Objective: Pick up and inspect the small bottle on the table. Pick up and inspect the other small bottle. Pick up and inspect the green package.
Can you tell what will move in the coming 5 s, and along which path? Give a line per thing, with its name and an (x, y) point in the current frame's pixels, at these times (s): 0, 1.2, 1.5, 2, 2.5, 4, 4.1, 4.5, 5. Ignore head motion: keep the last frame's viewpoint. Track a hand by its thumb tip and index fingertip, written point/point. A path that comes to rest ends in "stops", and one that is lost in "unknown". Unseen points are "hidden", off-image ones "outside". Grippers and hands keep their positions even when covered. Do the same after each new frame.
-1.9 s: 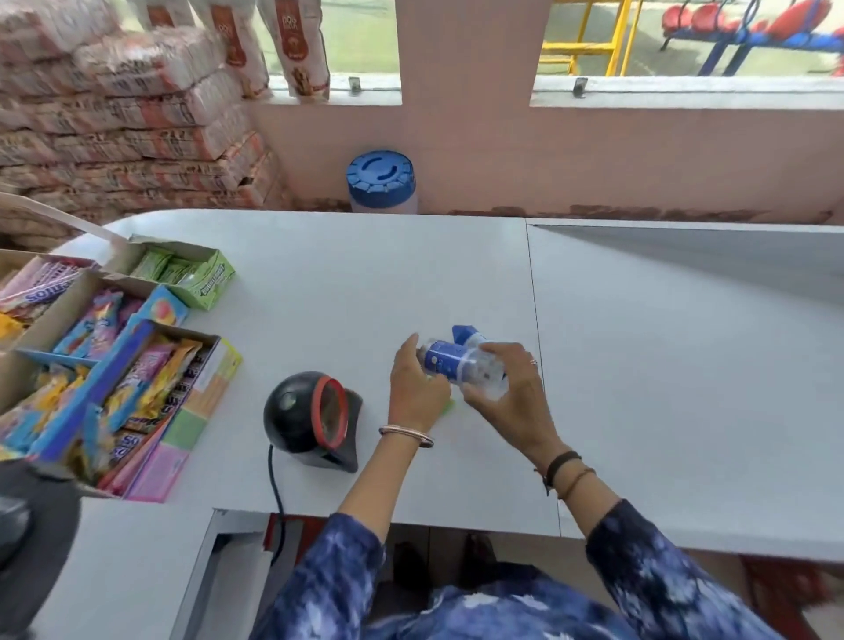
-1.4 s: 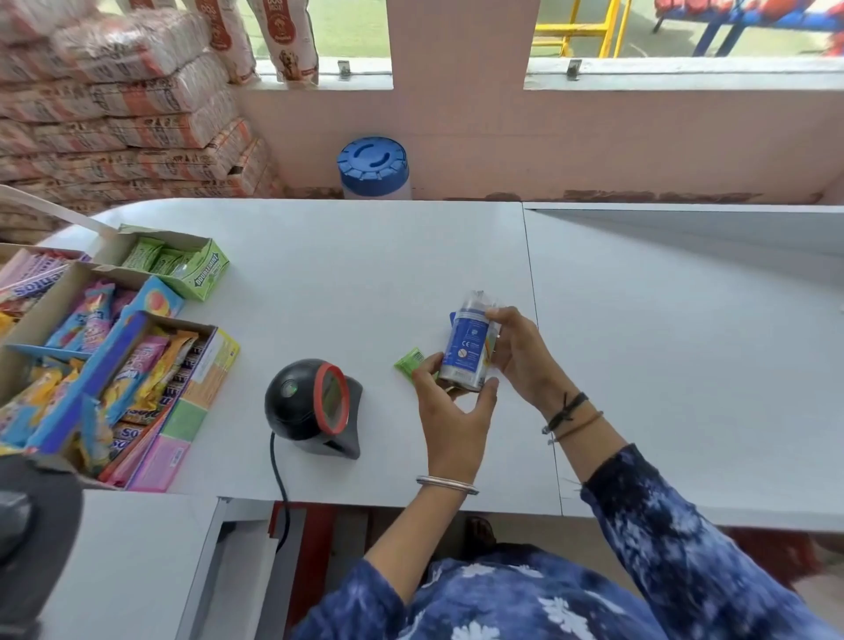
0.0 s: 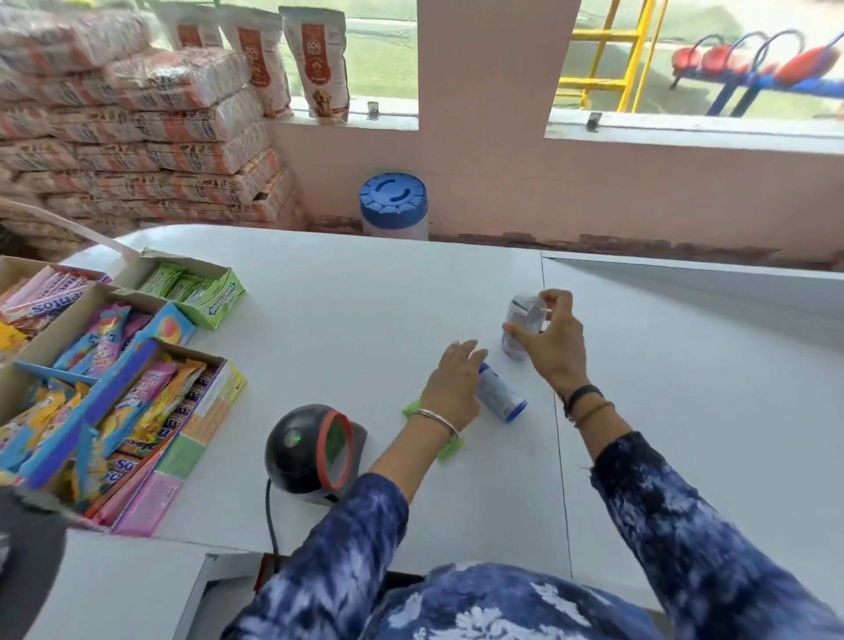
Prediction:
small bottle with pointed blue cap: (498, 393) (483, 380) (390, 413) (495, 382) (528, 380) stops
small green packet: (434, 430) (434, 430) (434, 430) (434, 433) (457, 431) (474, 432) (499, 429) (509, 418) (517, 421)
left hand: (464, 386)/(482, 347) (490, 421)/(459, 408) (390, 449)/(391, 426) (407, 441)/(412, 402) (441, 433)/(431, 415) (462, 437)/(453, 413) (483, 439)/(482, 425) (491, 448)/(499, 425) outside
right hand: (505, 324)/(542, 298) (483, 366)/(481, 341) (376, 418)/(383, 386) (477, 382)/(497, 357) (485, 412)/(504, 388) (499, 448)/(496, 431) (523, 449)/(519, 433) (543, 452)/(529, 427) outside

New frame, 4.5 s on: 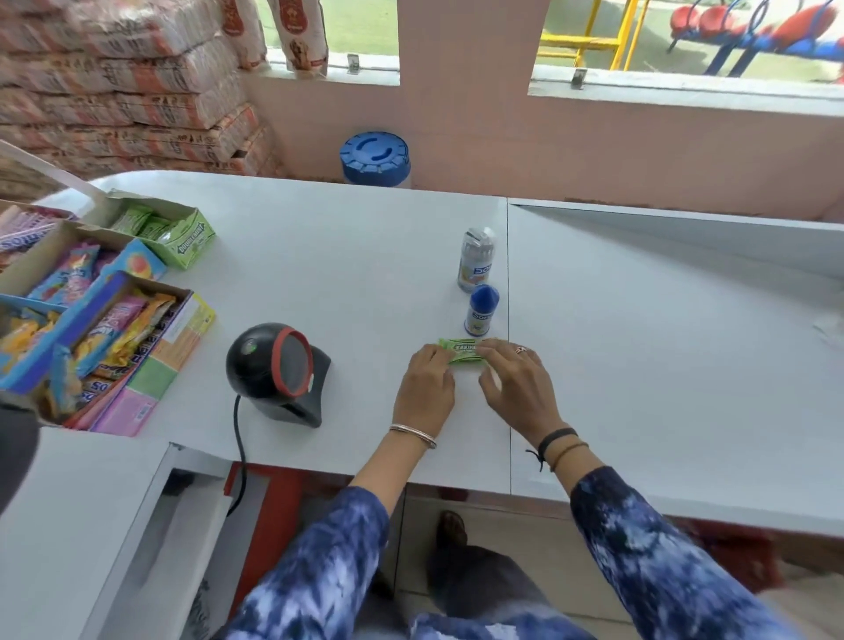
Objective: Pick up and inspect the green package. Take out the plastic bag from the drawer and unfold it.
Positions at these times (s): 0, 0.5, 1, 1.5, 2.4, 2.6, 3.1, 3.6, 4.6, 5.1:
white plastic bag with red print: hidden hidden outside outside (432, 237) (448, 85) (376, 197) (381, 202) (447, 158) (458, 183)
left hand: (442, 374)/(451, 354) outside/(243, 611) outside outside (390, 127)/(360, 122) (400, 54)/(360, 76) (395, 168)/(403, 191) (395, 182)/(383, 184) (424, 160)/(419, 169) (417, 177)/(420, 178)
right hand: (490, 377)/(477, 355) (283, 573)/(268, 553) outside outside (494, 119)/(495, 151) outside/(501, 18) (396, 195)/(420, 185) (395, 183)/(406, 190) (499, 93)/(497, 71) (486, 191)/(495, 170)

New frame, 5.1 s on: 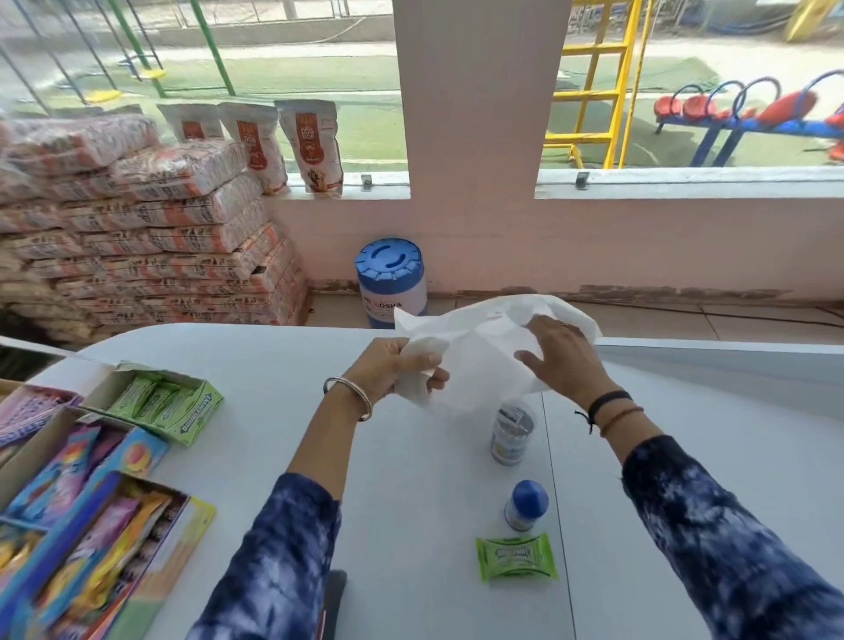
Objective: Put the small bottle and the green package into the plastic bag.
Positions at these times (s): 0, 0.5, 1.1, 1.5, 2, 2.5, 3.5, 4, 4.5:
small white bottle with blue label: (510, 433) (514, 426) (481, 368) (479, 386) (479, 386) (479, 386) (479, 386) (460, 391) hidden
small bottle with pointed blue cap: (525, 505) (525, 505) (525, 505) (522, 510) (456, 387) (449, 399) (449, 399) (449, 387) hidden
white plastic bag with red print: (485, 354) (489, 355) (465, 368) (473, 379) (466, 373) (464, 383) (457, 385) (443, 366) (446, 286)
left hand: (441, 361)/(444, 358) (435, 364)/(453, 358) (431, 375)/(430, 376) (434, 389)/(439, 372) (417, 373)/(429, 377) (412, 379)/(425, 384) (410, 393)/(422, 403) (430, 316)/(419, 328) (411, 171)/(401, 182)
right hand: (517, 355)/(523, 329) (510, 434)/(513, 390) (483, 364)/(494, 343) (524, 522)/(526, 498) (458, 389)/(468, 365) (472, 444)/(480, 423) (465, 398)/(468, 393) (486, 301)/(507, 318) (498, 179)/(511, 184)

